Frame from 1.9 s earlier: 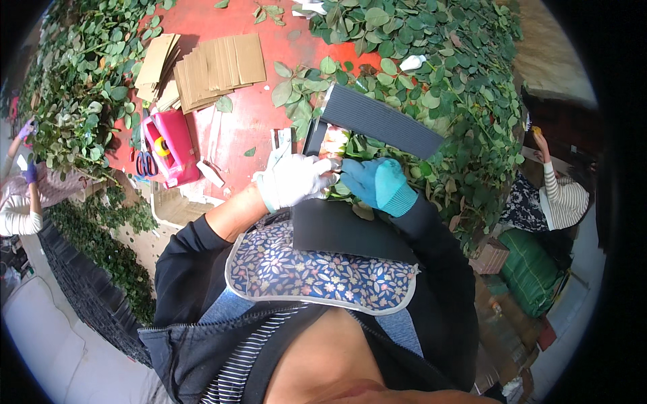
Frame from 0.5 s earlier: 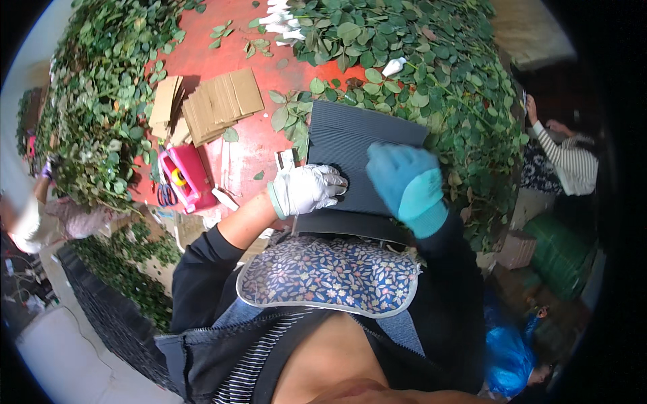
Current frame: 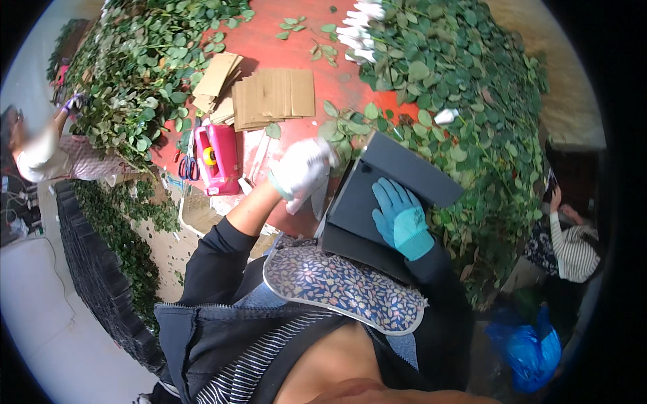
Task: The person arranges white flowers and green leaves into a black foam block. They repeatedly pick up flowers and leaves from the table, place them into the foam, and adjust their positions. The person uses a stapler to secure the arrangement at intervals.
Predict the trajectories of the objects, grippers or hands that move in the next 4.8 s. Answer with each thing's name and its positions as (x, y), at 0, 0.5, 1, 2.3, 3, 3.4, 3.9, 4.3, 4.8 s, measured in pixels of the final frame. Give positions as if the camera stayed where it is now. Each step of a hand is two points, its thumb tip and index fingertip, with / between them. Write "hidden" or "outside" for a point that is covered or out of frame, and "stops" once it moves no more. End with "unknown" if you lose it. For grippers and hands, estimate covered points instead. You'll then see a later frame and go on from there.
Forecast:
black corrugated sheet: (366, 207) (396, 209) stops
brown cardboard piece: (301, 93) (279, 96) (245, 114) (366, 204) (369, 203) stops
single white-sleeved rose: (478, 126) (478, 126) (478, 126) (478, 126) (478, 126) (478, 126) (478, 126) (468, 140) (402, 218)
left hand: (324, 161)/(328, 160) (275, 95)/(253, 73) (233, 102)/(251, 97) (374, 191)/(363, 179) (352, 208)/(367, 181) (353, 217)/(370, 175) (341, 213)/(360, 169) (341, 216)/(364, 183) (346, 202)/(370, 181)
right hand: (378, 212)/(378, 186) (375, 211)/(375, 183) (378, 210)/(377, 182) (377, 226)/(380, 186) (373, 226)/(376, 188) (370, 227)/(375, 188) (486, 139)/(488, 131) (479, 155)/(480, 155) (435, 226)/(431, 217)

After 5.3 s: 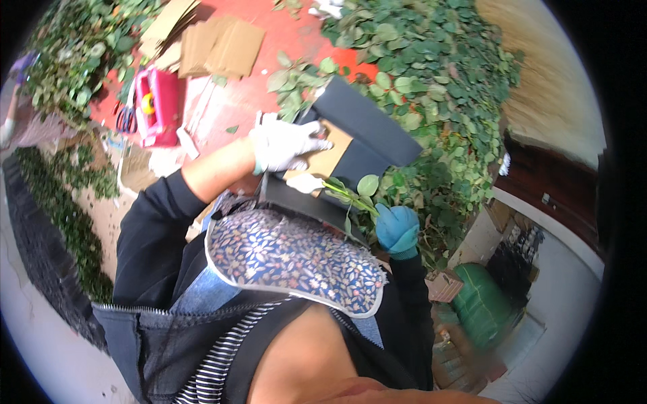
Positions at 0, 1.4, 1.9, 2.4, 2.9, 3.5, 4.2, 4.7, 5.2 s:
single white-sleeved rose: (359, 202) (388, 100) stops
bunch of white-sleeved roses: hidden (378, 44) (387, 21) (385, 4) (463, 12) (377, 52) (417, 60) (573, 237) (371, 194)
left hand: (300, 164)/(331, 145) (300, 169)/(322, 156) (302, 166)/(327, 155) (299, 174)/(323, 158) (308, 170)/(328, 157) (304, 171)/(327, 156) (313, 176)/(335, 161) (308, 172)/(327, 157) (295, 167)/(324, 153)
right hand: (381, 216)/(378, 205) (388, 54)/(399, 34) (390, 20)/(398, 13) (415, 26)/(416, 18) (484, 16)/(465, 6) (391, 66)/(395, 57) (430, 64)/(434, 60) (567, 218)/(570, 191) (383, 212)/(384, 196)

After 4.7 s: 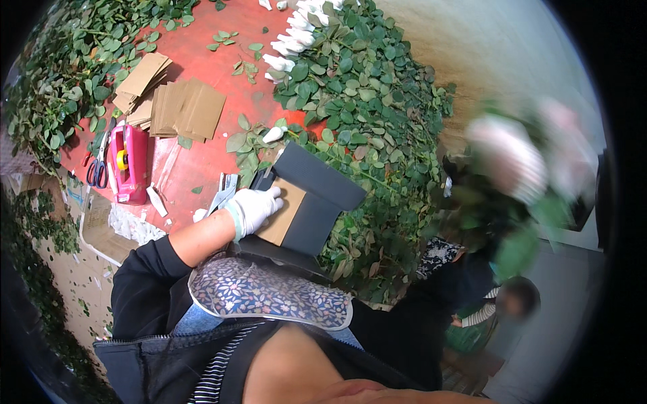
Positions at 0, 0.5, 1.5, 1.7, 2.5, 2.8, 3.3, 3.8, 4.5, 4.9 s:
bunch of white-sleeved roses: (500, 207) (321, 232) (310, 231) (324, 226) (313, 223) (313, 227) (332, 225) (311, 227) (323, 237) (323, 237)
white mesh bud sleeve: hidden (285, 185) (273, 183) (324, 164) (288, 175) (283, 184) (288, 190) (281, 190) hidden hidden
left hand: (265, 217)/(280, 204) (254, 215)/(278, 201) (255, 224)/(270, 214) (260, 229)/(270, 215) (254, 227)/(260, 212) (268, 226)/(279, 211) (267, 222)/(280, 206) (265, 230)/(274, 215) (262, 231)/(269, 220) (255, 244)/(267, 225)
right hand: (488, 196)/(487, 177) (334, 245)/(332, 233) (325, 252)/(324, 222) (330, 242)/(333, 217) (319, 234)/(321, 212) (328, 238)/(326, 218) (354, 224)/(351, 205) (334, 232)/(335, 212) (384, 179)/(381, 168) (357, 49)/(358, 45)

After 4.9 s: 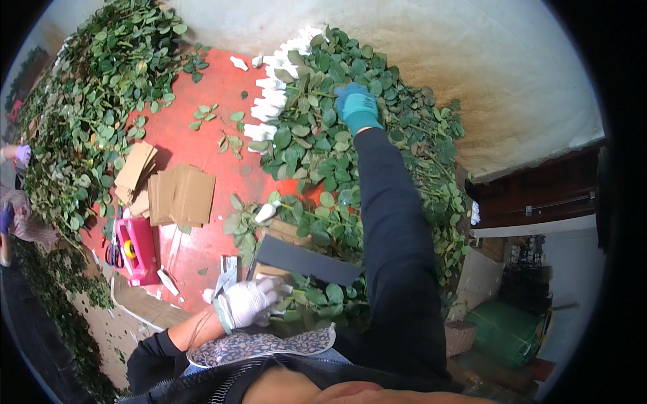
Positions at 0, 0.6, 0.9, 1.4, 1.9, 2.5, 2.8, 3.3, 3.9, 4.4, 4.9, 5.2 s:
single pink rose: (339, 96) (405, 127) (335, 251) (325, 261) (309, 271) (305, 268) (305, 266) (299, 268) (303, 272) (302, 280) (296, 274) (300, 270)
white mesh bud sleeve: hidden (343, 100) (261, 248) (281, 254) (283, 263) (286, 265) (287, 264) (272, 261) (274, 268) (273, 269) (262, 268) (216, 283)
left hand: (264, 314)/(273, 297) (277, 307)/(282, 293) (275, 274)/(286, 268) (263, 284)/(270, 270) (268, 289)/(275, 278) (283, 280)/(290, 250) (282, 263)/(287, 251) (240, 263)/(234, 265) (266, 262)/(263, 264) (269, 270)/(271, 265) (246, 263)/(244, 266) (199, 244)/(201, 244)
right hand: (340, 98)/(341, 93) (410, 135)/(412, 134) (380, 264)/(375, 260) (354, 270)/(356, 263) (304, 276)/(305, 268) (304, 269)/(305, 261) (307, 269)/(307, 264) (303, 277)/(301, 263) (308, 281)/(306, 268) (309, 288)/(306, 273) (303, 284)/(304, 270) (307, 282)/(305, 264)

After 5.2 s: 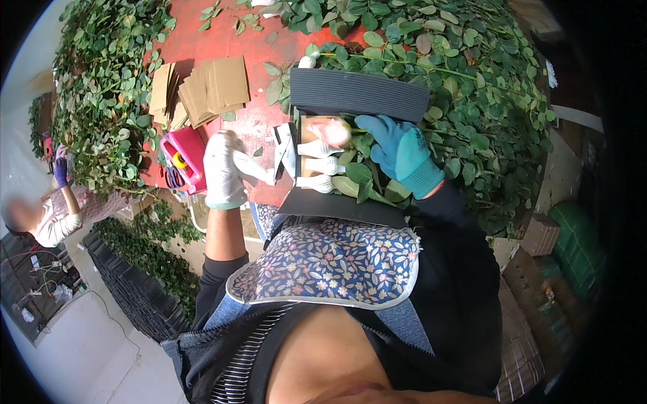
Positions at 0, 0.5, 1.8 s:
single pink rose: (361, 132) (356, 137) (375, 127)
left hand: (223, 133)/(230, 132) (298, 148)/(298, 149) (270, 173)/(266, 179)
right hand: (372, 146)/(364, 122) (363, 146)/(364, 144) (365, 174)/(366, 167)

